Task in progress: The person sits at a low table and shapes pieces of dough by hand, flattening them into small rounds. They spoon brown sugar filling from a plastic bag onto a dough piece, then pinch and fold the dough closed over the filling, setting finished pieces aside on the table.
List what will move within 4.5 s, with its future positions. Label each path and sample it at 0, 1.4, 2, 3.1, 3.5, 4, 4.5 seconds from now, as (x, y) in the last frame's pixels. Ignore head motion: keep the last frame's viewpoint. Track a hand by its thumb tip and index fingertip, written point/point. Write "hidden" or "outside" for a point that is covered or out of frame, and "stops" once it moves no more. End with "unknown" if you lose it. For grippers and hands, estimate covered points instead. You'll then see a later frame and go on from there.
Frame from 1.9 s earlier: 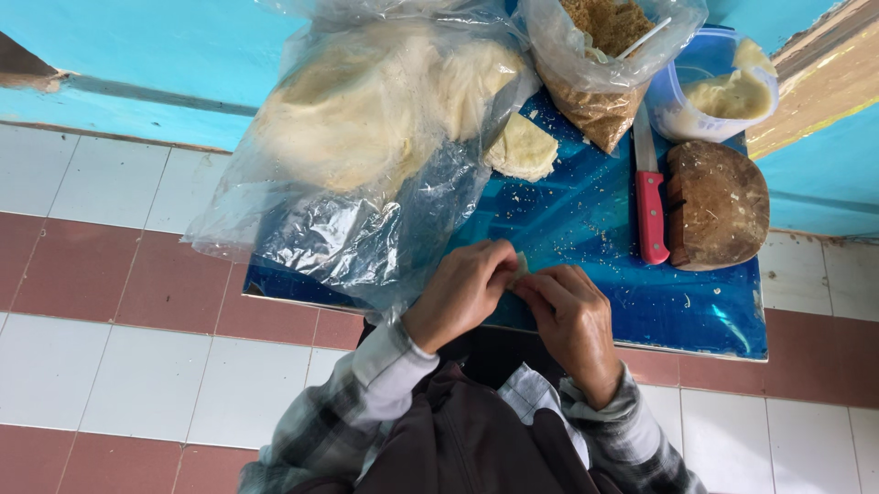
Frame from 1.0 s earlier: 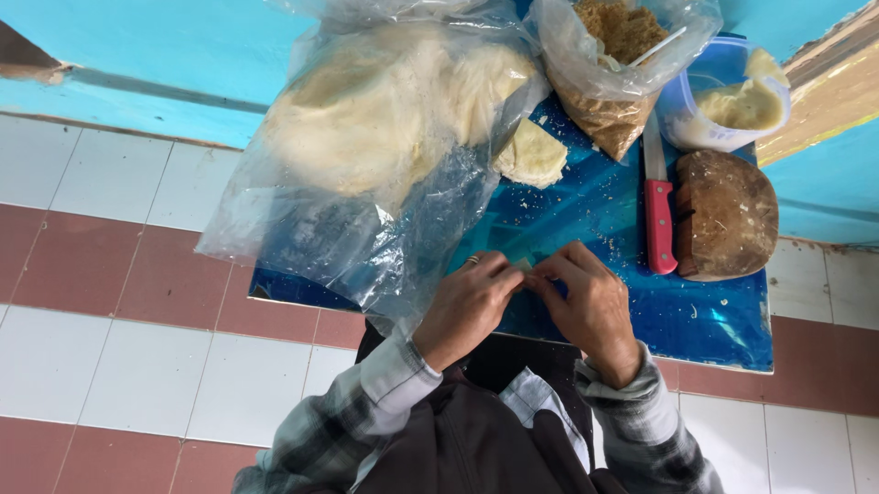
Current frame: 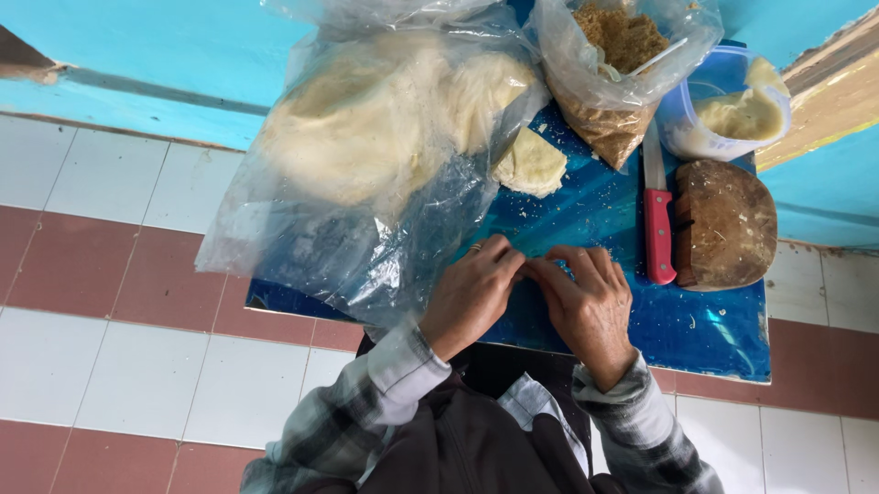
thin pale dough wrapper: hidden hidden (528, 156) (572, 229) (568, 316) (570, 329) (565, 310)
left hand: (513, 280)/(517, 267) (354, 228)/(355, 181) (346, 184)/(343, 161) (567, 237)/(561, 214) (566, 308)/(557, 293) (562, 317)/(568, 306) (551, 328)/(546, 301)
right hand: (538, 277)/(537, 259) outside (535, 191)/(537, 167) (588, 227)/(588, 208) (594, 297)/(597, 282) (612, 310)/(598, 298) (585, 311)/(589, 301)

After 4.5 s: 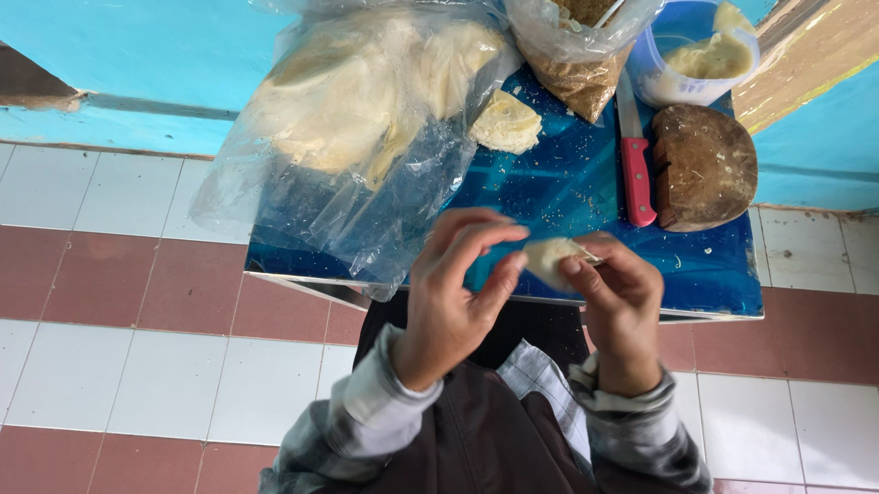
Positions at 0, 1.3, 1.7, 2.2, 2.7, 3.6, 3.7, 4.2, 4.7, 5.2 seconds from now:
thin pale dough wrapper: (552, 261) (533, 278) (532, 271) (542, 284) (546, 277) (538, 247) (538, 250) (540, 250) (542, 245) (556, 249)
left hand: (530, 265)/(524, 240) (518, 266)/(518, 264) (517, 269)/(522, 255) (521, 275)/(522, 250) (522, 269)/(518, 257) (510, 279)/(521, 259) (514, 283)/(519, 266) (520, 282)/(523, 268) (533, 249)/(528, 233) (536, 265)/(540, 249)
right hand: (571, 260)/(575, 249) (557, 259)/(554, 254) (548, 268)/(565, 257) (563, 277)/(551, 268) (566, 268)/(551, 259) (574, 277)/(553, 260) (589, 279)/(567, 265) (578, 260)/(568, 245) (556, 245)/(563, 227) (545, 275)/(548, 258)

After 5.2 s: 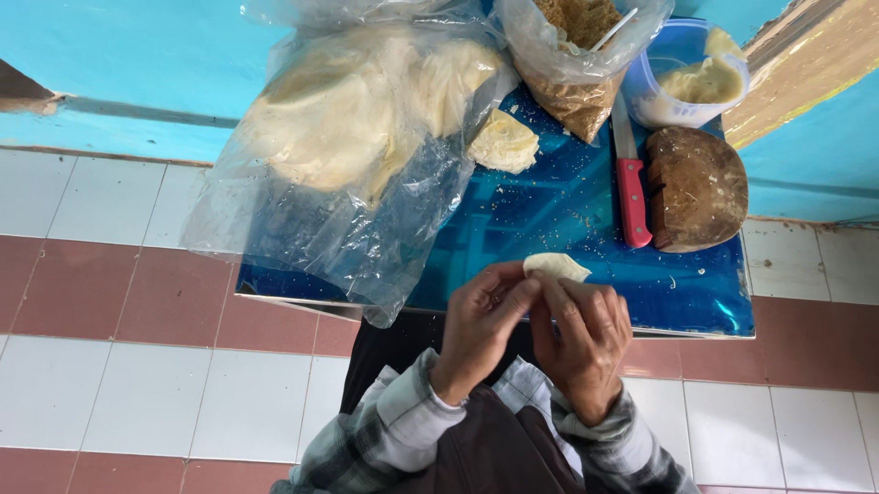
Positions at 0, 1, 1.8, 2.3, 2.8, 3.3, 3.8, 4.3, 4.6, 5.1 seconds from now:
thin pale dough wrapper: (554, 269) (543, 303) (545, 301) (537, 302) (538, 298) (539, 280) (536, 250) (541, 248) (548, 237) (530, 247)
left hand: (533, 285)/(537, 268) (535, 311)/(538, 297) (534, 298)/(534, 293) (514, 291)/(515, 292) (538, 303)/(533, 277) (534, 281)/(531, 239) (501, 258)/(496, 236) (493, 253)/(487, 224) (523, 285)/(525, 247) (536, 307)/(534, 274)
right hand: (542, 295)/(546, 278) (554, 300)/(560, 290) (587, 291)/(581, 286) (571, 296)/(588, 269) (567, 290)/(585, 256) (567, 269)/(581, 236) (516, 283)/(519, 248) (597, 245)/(582, 229) (668, 136)/(682, 100) (695, 129)/(695, 108)

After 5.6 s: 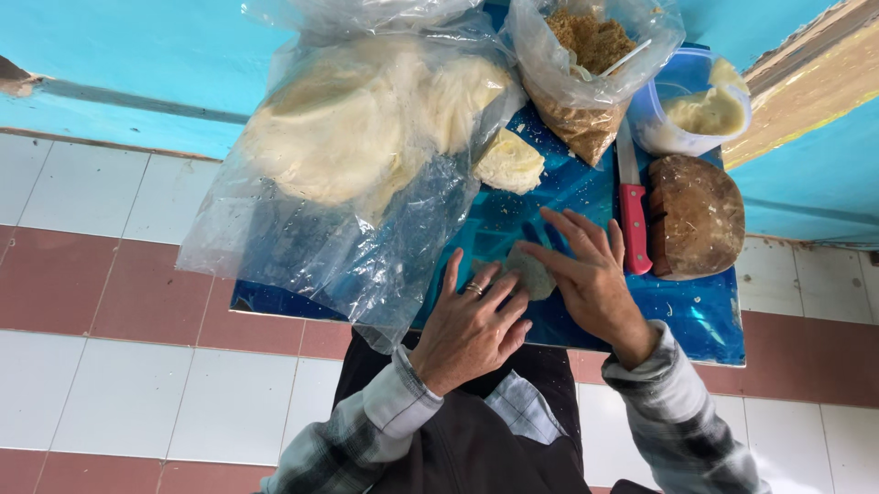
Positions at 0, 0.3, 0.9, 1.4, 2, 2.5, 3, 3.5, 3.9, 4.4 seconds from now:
white plastic spoon: (624, 59) (624, 59) (624, 59) (624, 59) (599, 63) (631, 58) (625, 48) (604, 57) (631, 56) (638, 56)
left hand: (527, 326)/(522, 298) (529, 330)/(523, 299) (529, 328)/(524, 297) (524, 325)/(523, 296) (489, 275)/(478, 269) (501, 272)/(493, 259) stops
right hand: (553, 269)/(522, 249) (568, 259)/(533, 240) (590, 267)/(551, 241) (648, 109)/(648, 89) (623, 48)/(620, 51) (669, 52)/(658, 53) (661, 52)/(652, 58) (637, 53)/(633, 54) (664, 56)/(656, 56) (675, 57)/(665, 56)

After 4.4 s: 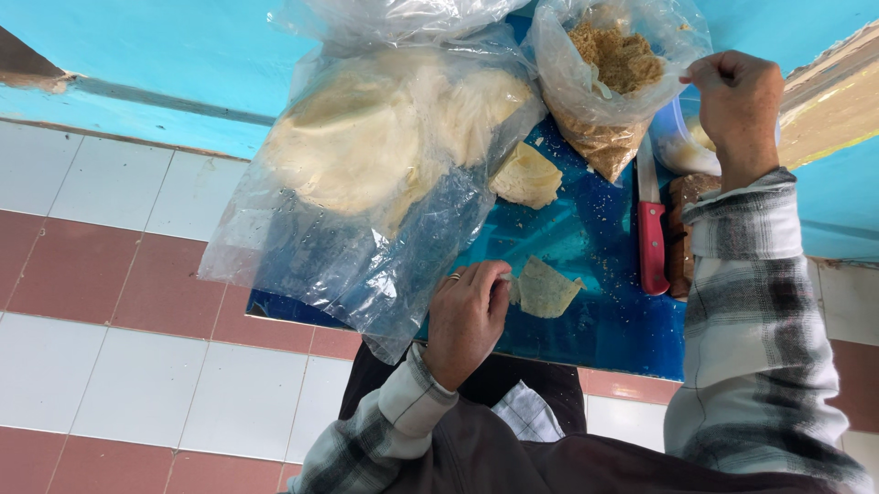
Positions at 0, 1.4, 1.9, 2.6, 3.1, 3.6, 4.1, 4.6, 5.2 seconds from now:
white plastic spoon: (662, 70) (565, 286) (563, 291) (583, 293) (566, 297) (644, 176) hidden hidden hidden
left hand: (507, 284)/(505, 270) (499, 278)/(498, 261) (499, 278)/(498, 261) (520, 310)/(515, 281) (541, 303)/(539, 296) (508, 289)/(503, 265) (512, 283)/(505, 276) (525, 288)/(521, 254) (524, 314)/(528, 296)
right hand: (701, 71)/(691, 69) (589, 286)/(588, 277) (589, 286)/(588, 277) (616, 295)/(619, 292) (590, 300)/(591, 295) (695, 187)/(679, 193) (654, 126)/(666, 105) (561, 295)/(580, 283) (560, 311)/(561, 284)

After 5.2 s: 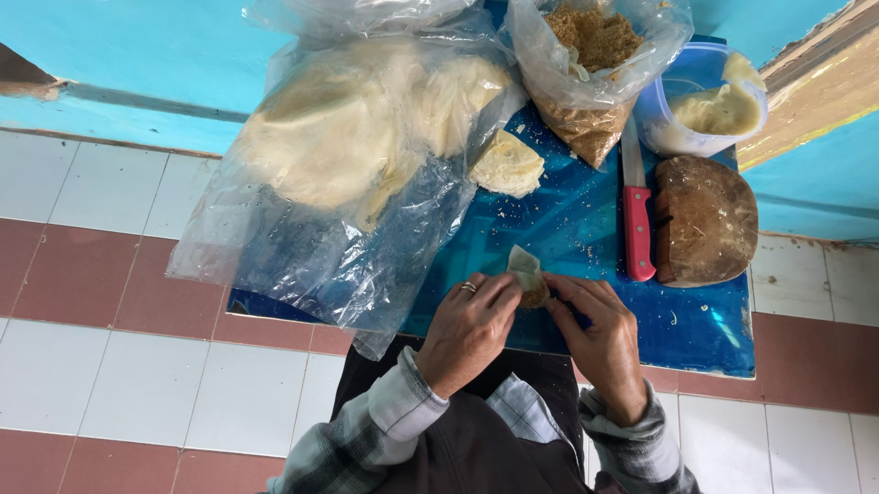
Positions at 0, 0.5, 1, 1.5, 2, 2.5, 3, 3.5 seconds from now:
thin pale dough wrapper: (527, 280) (524, 273) (523, 272) (524, 268) (522, 263) stops
left hand: (514, 305)/(516, 286) (508, 296)/(515, 288) (517, 299)/(512, 288) (523, 273)/(515, 268) (521, 287)/(520, 278) (516, 271)/(518, 264) (508, 261)/(513, 261) (505, 265)/(515, 259)
right hand: (549, 301)/(549, 274) (540, 306)/(528, 279) (532, 288)/(534, 277) (537, 294)/(529, 275) (530, 277)/(535, 265) (532, 276)/(533, 263) (535, 279)/(530, 263) (535, 263)/(536, 251)

